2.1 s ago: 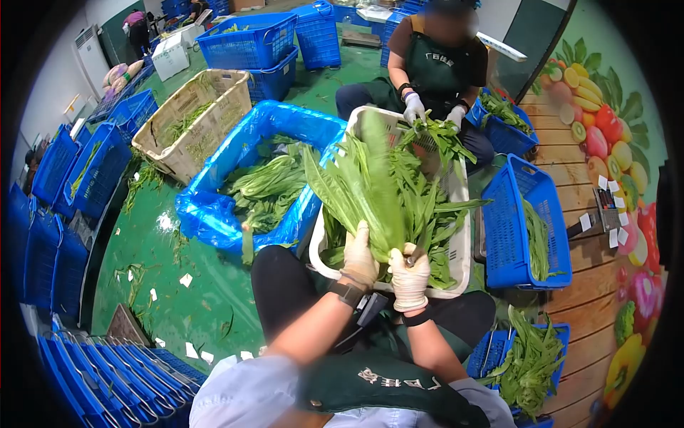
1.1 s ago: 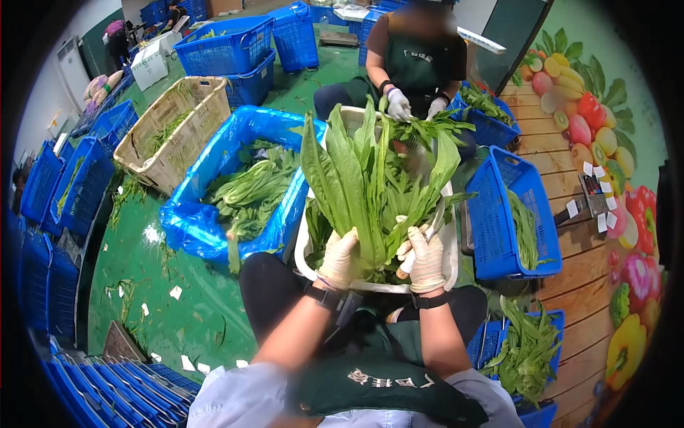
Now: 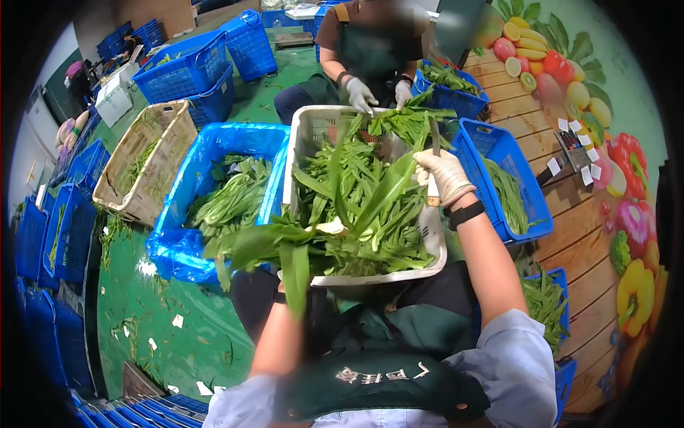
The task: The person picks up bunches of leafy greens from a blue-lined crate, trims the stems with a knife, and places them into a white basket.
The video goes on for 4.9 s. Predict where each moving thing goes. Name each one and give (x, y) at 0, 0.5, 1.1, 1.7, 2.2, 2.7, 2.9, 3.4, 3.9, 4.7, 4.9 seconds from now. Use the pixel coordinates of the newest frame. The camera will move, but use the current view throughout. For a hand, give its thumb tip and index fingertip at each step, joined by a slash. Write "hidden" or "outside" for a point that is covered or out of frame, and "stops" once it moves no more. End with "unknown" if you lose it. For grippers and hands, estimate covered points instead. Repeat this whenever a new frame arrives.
curved knife with wooden handle: (434, 163) (416, 218) (393, 246) (388, 260) (435, 260) (426, 272) (420, 275) (409, 276) (423, 283) (446, 296) (447, 298)
head of long-leaf lettuce: (273, 244) (263, 240) (280, 248) (311, 215) (358, 229) (380, 213) (377, 224) (373, 220) (376, 222) (396, 229) (394, 236)
left hand: (321, 242)/(330, 229) (279, 237)/(293, 227) (291, 235)/(309, 239) (337, 234)/(347, 214) (280, 189)/(289, 193) (323, 235)/(309, 221) (350, 233)/(350, 216) (358, 225)/(353, 232) (441, 303)/(457, 288) (350, 214)/(345, 208) (358, 203)/(356, 209)
right hand: (415, 157)/(420, 159) (400, 211)/(400, 200) (388, 229)/(377, 237) (384, 247)/(376, 236) (431, 247)/(421, 240) (432, 251)/(425, 259) (423, 258)/(418, 262) (398, 267)/(405, 252) (410, 252)/(415, 247) (445, 274)/(438, 272) (446, 279)/(438, 277)

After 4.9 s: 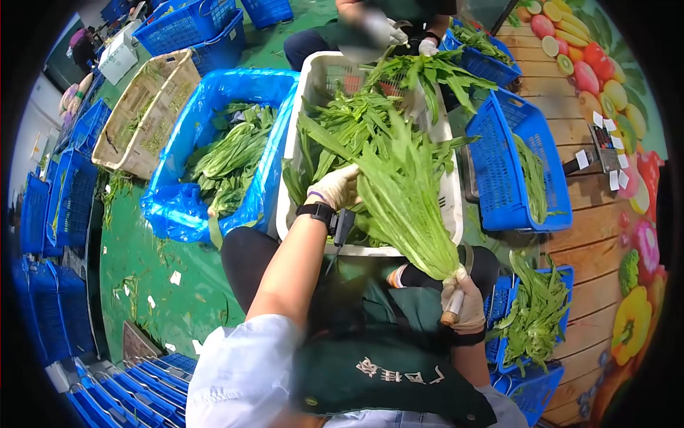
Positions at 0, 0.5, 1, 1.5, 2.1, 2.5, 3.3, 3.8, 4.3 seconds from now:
curved knife with wooden handle: (458, 291) (462, 293) (436, 256) (405, 256) (410, 261) (401, 255) hidden hidden (520, 210)
head of long-leaf lettuce: (408, 209) (440, 210) (406, 160) (344, 167) (335, 183) (325, 187) (368, 214) (392, 230) (353, 198)
left hand: (370, 165)/(367, 171) (316, 155)/(315, 158) (386, 217)/(393, 203) (371, 218)/(383, 195) (357, 203)/(375, 190) (343, 212)/(363, 196) (343, 286)/(355, 244) (359, 281)/(365, 256) (352, 249)/(356, 225)
right hand: (461, 269)/(452, 264) (470, 271)/(462, 268) (425, 236)/(434, 213) (397, 243)/(386, 245) (400, 247)/(400, 228) (385, 260)/(381, 242) (475, 224)/(462, 222) (504, 177)/(490, 171) (522, 179)/(509, 188)

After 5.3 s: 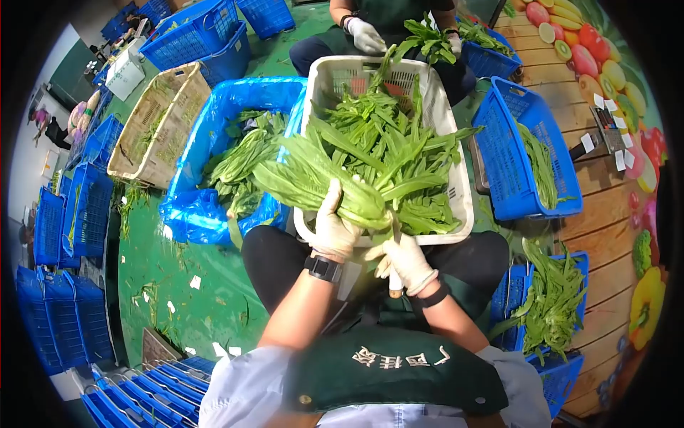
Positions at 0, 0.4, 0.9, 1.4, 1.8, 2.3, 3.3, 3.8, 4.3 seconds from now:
curved knife with wooden handle: (395, 251) (394, 250) (418, 226) (422, 229) (428, 230) (517, 235) (445, 218) (394, 214) (385, 233)
head of long-leaf lettuce: (326, 187) (335, 167) (335, 163) (355, 161) (348, 177) (462, 178) hidden hidden hidden
head of long-leaf lettuce: (239, 158) (239, 158) (239, 158) (239, 158) (239, 158) (239, 158) (239, 158) (236, 155) (209, 127)
left hand: (333, 184)/(345, 177) (354, 188)/(365, 177) (336, 189)/(358, 168) (370, 196)/(365, 177) (361, 202)/(364, 196) (360, 170)/(364, 158) (258, 156)/(262, 153) (234, 173)/(228, 161) (207, 148)/(229, 135)
right hand: (385, 244)/(375, 241) (386, 242)/(378, 247) (395, 226)/(400, 211) (412, 214)/(407, 211) (434, 207)/(424, 206) (511, 221)/(512, 200) (436, 196)/(428, 197) (381, 227)/(378, 227) (372, 228)/(366, 225)

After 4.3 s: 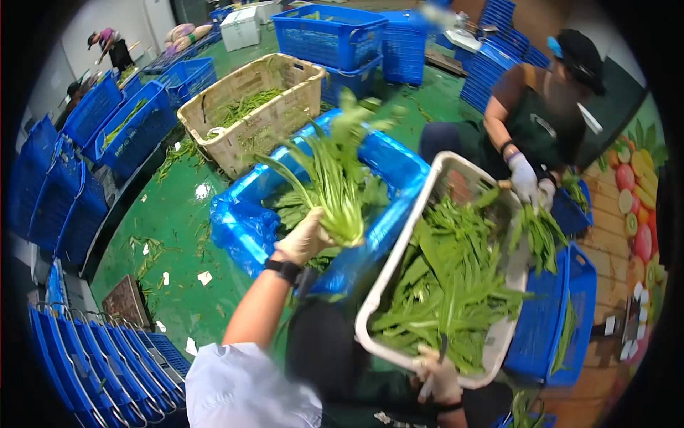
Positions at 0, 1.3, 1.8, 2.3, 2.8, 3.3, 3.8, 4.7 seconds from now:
curved knife with wooden handle: (435, 369) (450, 372) (486, 369) (481, 367) (468, 374) (520, 365) (499, 384) (454, 381)
head of long-leaf lettuce: (335, 182) (440, 310) (446, 291) (454, 301) (445, 298) (475, 334) (430, 298) (451, 306)
left hand: (324, 209)/(349, 203) (463, 350)/(480, 329) (461, 352)/(471, 336) (444, 360)/(460, 341) (442, 372)/(465, 344) (461, 369)/(469, 346) (429, 332)/(439, 316) (442, 333)/(458, 325)
right hand: (428, 362)/(421, 353) (458, 358)/(455, 353) (475, 361)/(484, 356) (470, 362)/(479, 347) (482, 351)/(474, 346) (540, 335)/(533, 340) (515, 356)/(510, 352) (462, 360)/(461, 356)

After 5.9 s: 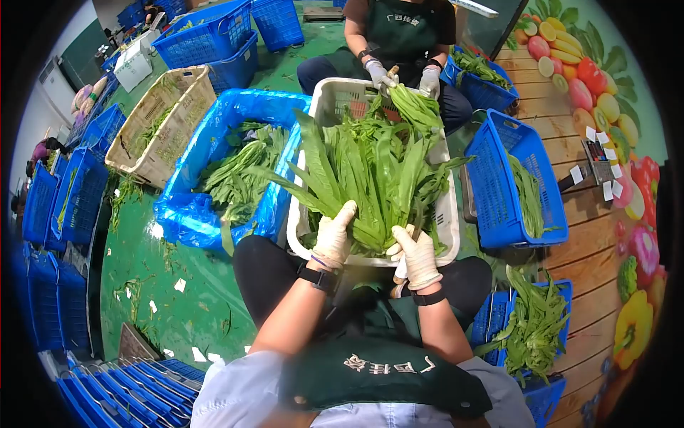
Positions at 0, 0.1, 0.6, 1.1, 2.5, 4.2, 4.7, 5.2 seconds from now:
curved knife with wooden handle: (406, 259) (411, 234) (415, 230) (418, 232) (442, 231) (398, 265) (416, 275) (428, 260)
head of long-leaf lettuce: (366, 190) (366, 186) (370, 186) (375, 188) (301, 211) (373, 181) (410, 171) (435, 185)
left hand: (356, 206)/(353, 196) (360, 210)/(357, 200) (361, 211)/(360, 205) (365, 206)/(359, 198) (303, 205)/(332, 194) (380, 230)/(382, 240) (380, 205)/(385, 213) (377, 233)/(371, 223)
right hand: (394, 229)/(395, 232) (391, 224)/(399, 223) (394, 207)/(397, 204) (401, 212)/(401, 211) (437, 195)/(432, 188) (405, 227)/(395, 229) (431, 235)/(413, 234) (437, 232)/(434, 229)

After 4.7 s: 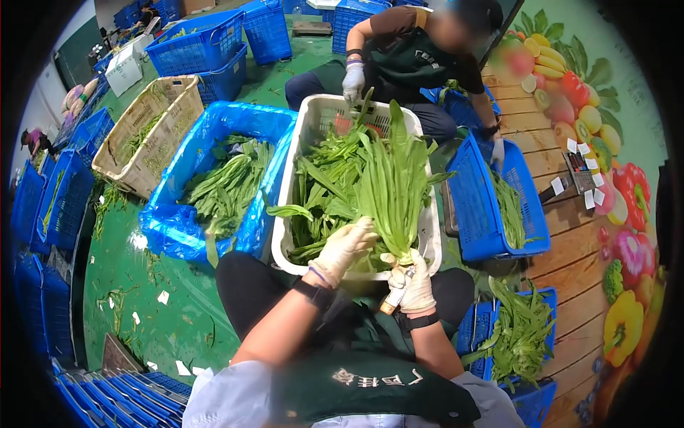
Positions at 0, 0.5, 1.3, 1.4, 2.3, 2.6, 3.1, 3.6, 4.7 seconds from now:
curved knife with wooden handle: (400, 287) (411, 273) (454, 282) (464, 281) (423, 286) (437, 293) (477, 285) (557, 224) (361, 271)
head of long-leaf lettuce: (393, 187) (418, 201) (395, 227) (408, 230) (371, 212) (395, 213) (444, 215) (561, 174) hidden
left hand: (365, 220)/(369, 228) (362, 247)/(355, 238) (289, 162)/(294, 159) (293, 172)/(286, 174) (384, 246)/(391, 231) (334, 172)/(353, 170) (308, 203)/(281, 188) (304, 218)/(293, 205) (226, 220)/(217, 222)
right hand: (414, 248)/(396, 248) (420, 245)/(417, 242) (446, 275)/(460, 254) (457, 274)/(468, 253) (411, 278)/(410, 263) (425, 282)/(422, 280) (467, 273)/(470, 269) (556, 211)/(557, 212) (351, 269)/(346, 266)

